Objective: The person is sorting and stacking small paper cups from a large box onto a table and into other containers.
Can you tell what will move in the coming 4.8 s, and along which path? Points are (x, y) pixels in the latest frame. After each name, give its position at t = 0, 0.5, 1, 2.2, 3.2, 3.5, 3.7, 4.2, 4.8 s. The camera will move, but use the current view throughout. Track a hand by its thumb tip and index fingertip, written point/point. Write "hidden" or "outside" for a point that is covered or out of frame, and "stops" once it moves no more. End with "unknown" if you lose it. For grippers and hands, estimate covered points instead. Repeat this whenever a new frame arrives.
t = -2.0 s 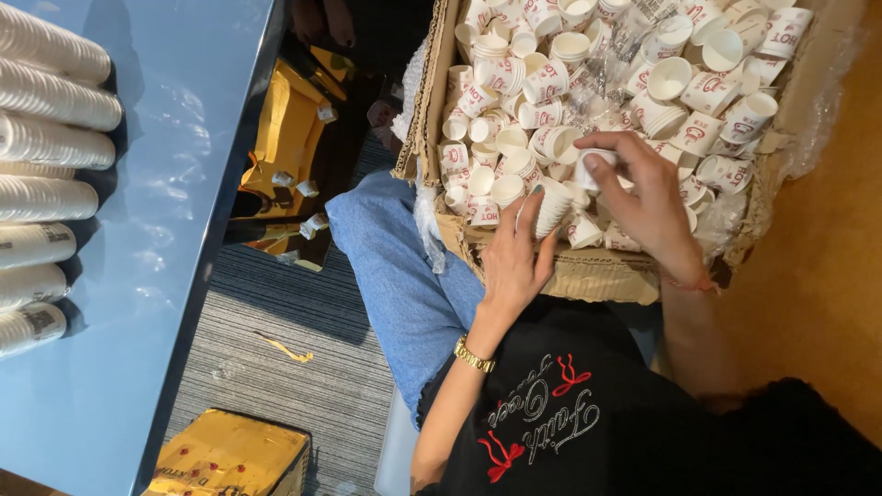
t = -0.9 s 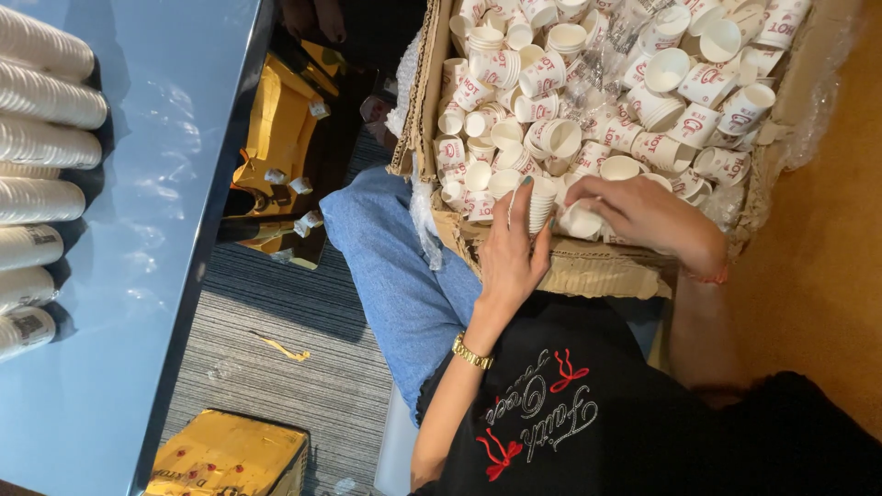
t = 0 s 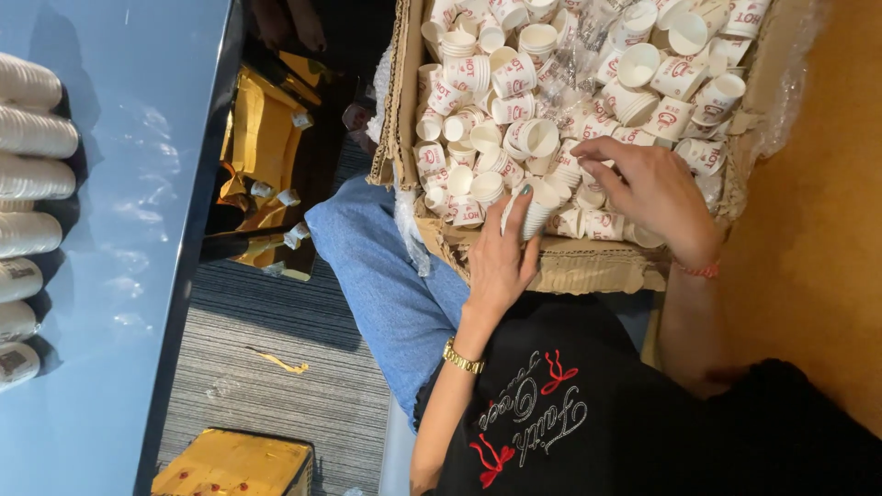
white paper cup with red print: (597, 167) (603, 170) (537, 195) hidden hidden hidden hidden hidden hidden
white paper cup with red print: hidden hidden hidden hidden (622, 164) (547, 183) hidden hidden hidden
white paper cup with red print: hidden hidden hidden hidden (642, 230) (637, 228) (634, 226) (628, 224) (545, 179)
right hand: (583, 164)/(572, 148) (588, 183)/(600, 165) (542, 213)/(540, 201) (549, 221)/(530, 169) (622, 171)/(641, 161) (565, 206)/(551, 196) (577, 184)/(560, 181) (627, 234)/(643, 201) (546, 178)/(529, 157)

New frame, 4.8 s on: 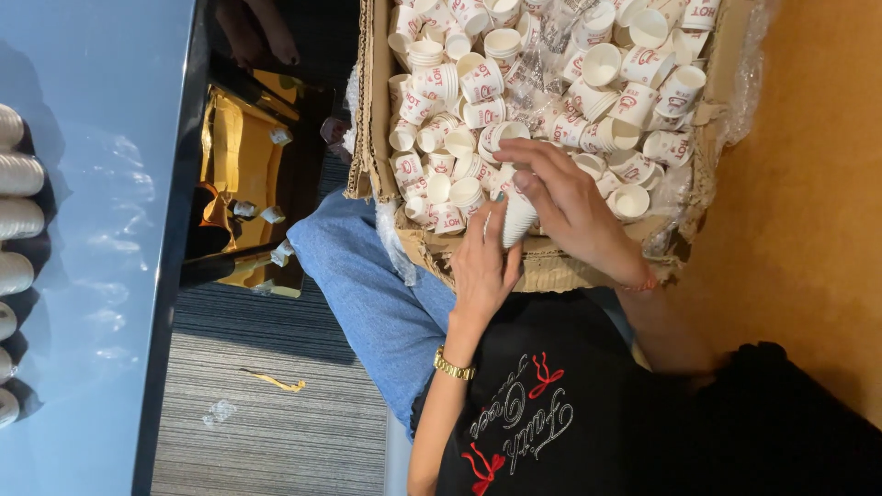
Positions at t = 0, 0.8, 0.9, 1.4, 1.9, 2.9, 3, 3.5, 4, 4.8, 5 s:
stack of white paper cups: (515, 215) (507, 203) (509, 203) (536, 221) (527, 211) (524, 210) (524, 210) (522, 210) (537, 223) (507, 211) (519, 210)
white paper cup with red print: hidden hidden (607, 199) (559, 202) hidden hidden hidden hidden hidden hidden hidden
white paper cup with red print: hidden hidden hidden hidden hidden (588, 166) (587, 162) (611, 159) (579, 199) hidden hidden
white paper cup with red print: hidden hidden hidden hidden hidden hidden hidden hidden hidden (560, 158) (590, 142)
left hand: (514, 239)/(502, 200) (516, 232)/(481, 191) (516, 232)/(483, 190) (522, 252)/(525, 208) (518, 242)/(498, 200) (521, 240)/(495, 200) (521, 240)/(494, 200) (517, 240)/(492, 203) (518, 250)/(504, 212) (505, 241)/(473, 209) (508, 243)/(482, 208)
right hand: (515, 181)/(497, 162) (597, 214)/(602, 204) (608, 202)/(604, 189) (565, 193)/(543, 176) (581, 228)/(613, 213) (609, 165)/(588, 141) (609, 160)/(598, 138) (636, 159)/(626, 122) (590, 189)/(579, 170) (562, 179)/(562, 164) (570, 164)/(576, 146)

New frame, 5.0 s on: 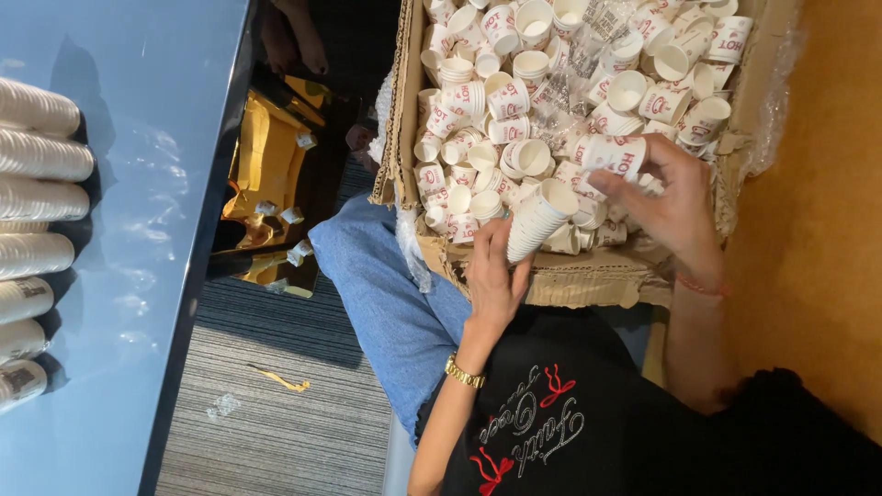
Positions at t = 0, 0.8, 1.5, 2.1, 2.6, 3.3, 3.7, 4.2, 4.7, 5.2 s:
stack of white paper cups: (540, 220) (530, 217) (537, 217) (560, 234) (542, 217) (500, 219) (267, 329) (125, 388) (57, 369) (55, 360)
white paper cup with red print: hidden (656, 133) (643, 133) (597, 218) hidden hidden hidden hidden hidden hidden
left hand: (527, 252)/(504, 216) (529, 249)/(503, 209) (536, 248)/(507, 211) (536, 266)/(544, 226) (532, 249)/(504, 211) (520, 264)/(477, 223) (322, 351)/(259, 349) (147, 411)/(82, 433) (52, 372)/outside (56, 364)/outside
right hand: (595, 178)/(602, 160) (621, 116)/(625, 103) (672, 130)/(673, 105) (605, 210)/(583, 176) (595, 144)/(591, 123) (613, 173)/(604, 122) (562, 181)/(575, 122) (584, 159)/(578, 133) (569, 170)/(588, 113) (564, 208)/(565, 166)

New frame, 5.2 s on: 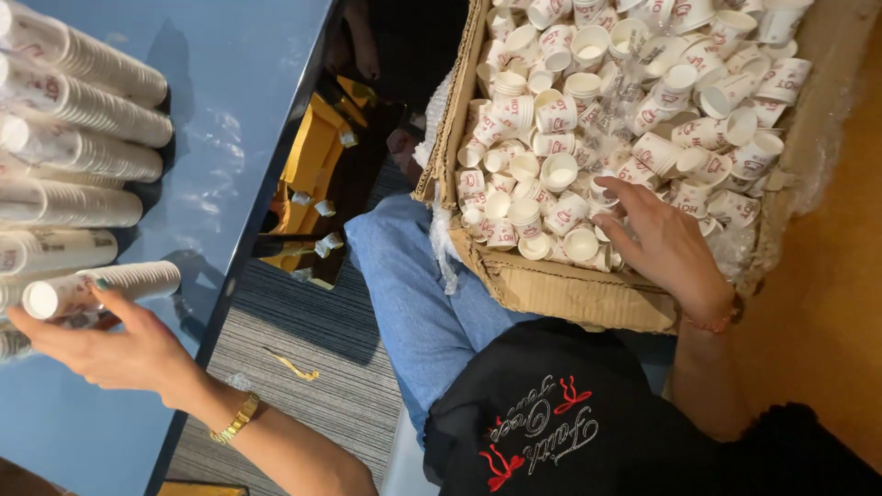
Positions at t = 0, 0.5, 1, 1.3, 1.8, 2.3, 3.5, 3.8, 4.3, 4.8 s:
stack of white paper cups: (103, 289) (129, 278) stops
clear plastic sleeve: (620, 96) (637, 107) (511, 259) (483, 311) (432, 305) (348, 332) (458, 302) stops
white paper cup with red print: hidden hidden hidden hidden hidden hidden (511, 131) (523, 129) (473, 269) (438, 277)
left hand: (104, 293)/(15, 309) (301, 312)/(262, 316) (409, 291)/(391, 272) (397, 301)/(385, 286) (359, 324)/(357, 316) (284, 344)/(288, 340) (437, 315)/(423, 310) (415, 306)/(375, 298) (472, 270)/(467, 244) (447, 287)/(429, 259)
right hand: (599, 219)/(605, 180) (602, 187)/(611, 153) (580, 277)/(570, 258) (546, 286)/(524, 275) (392, 336)/(365, 307) (337, 330)/(324, 320) (507, 154)/(509, 116) (511, 146)/(532, 117) (483, 312)/(453, 245) (501, 159)/(491, 138)

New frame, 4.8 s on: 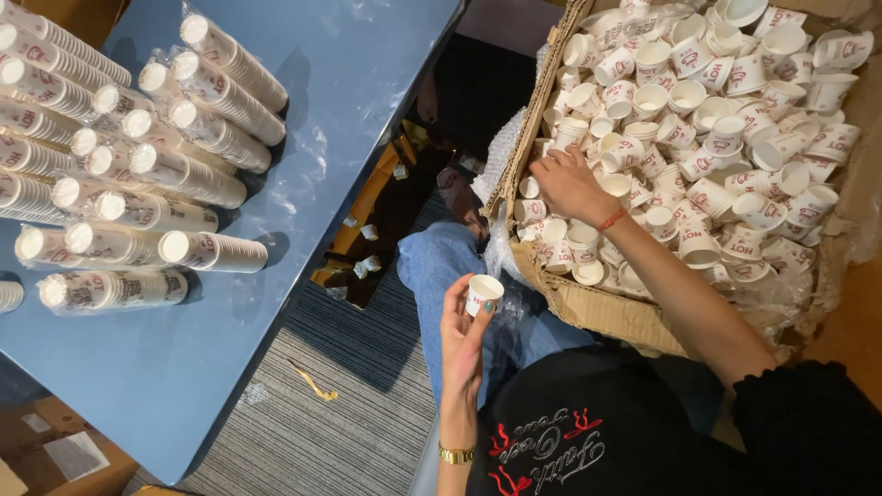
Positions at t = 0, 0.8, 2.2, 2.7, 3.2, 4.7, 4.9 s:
clear plastic sleeve: (518, 311) (518, 311) (518, 311) hidden hidden (497, 375) (483, 366)
white paper cup with red print: (484, 295) (476, 286) (469, 298) (437, 318) (157, 257) hidden hidden
white paper cup with red print: hidden hidden (517, 231) (441, 313) (160, 259) hidden hidden
left hand: (493, 305)/(476, 277) (477, 292)/(473, 273) (453, 303)/(459, 279) (423, 322)/(429, 303) (183, 254)/(128, 257) (384, 333)/(411, 314) (394, 330)/(386, 298)
right hand: (546, 195)/(538, 174) (539, 231)/(565, 179) (506, 268)/(519, 209) (481, 364)/(469, 303) (527, 334)/(490, 308) (445, 307)/(437, 296) (405, 300)/(408, 302)

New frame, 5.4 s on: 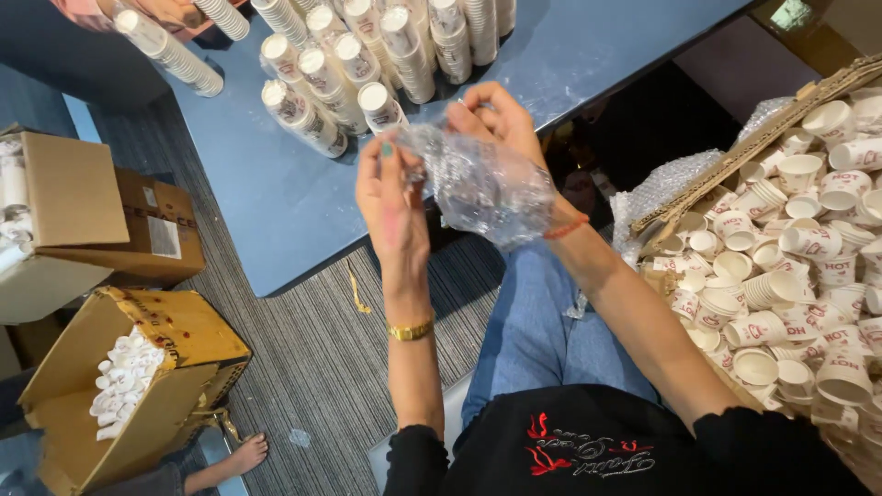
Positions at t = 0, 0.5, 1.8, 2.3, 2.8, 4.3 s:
stack of white paper cups: (383, 113) (386, 121) (527, 165) (547, 184) (535, 224) (558, 291)
clear plastic sleeve: (475, 182) (385, 120) (526, 165) (545, 192) (531, 226) (554, 292)
left hand: (390, 148)/(395, 134) (374, 137)/(378, 138) (528, 231)/(513, 201) (559, 260)/(560, 253) (551, 265)/(556, 235) (555, 315)/(567, 290)
right hand: (456, 110)/(460, 110) (410, 109)/(420, 116) (529, 218)/(547, 164) (542, 218)/(571, 179) (555, 261)/(560, 229) (573, 324)/(578, 285)

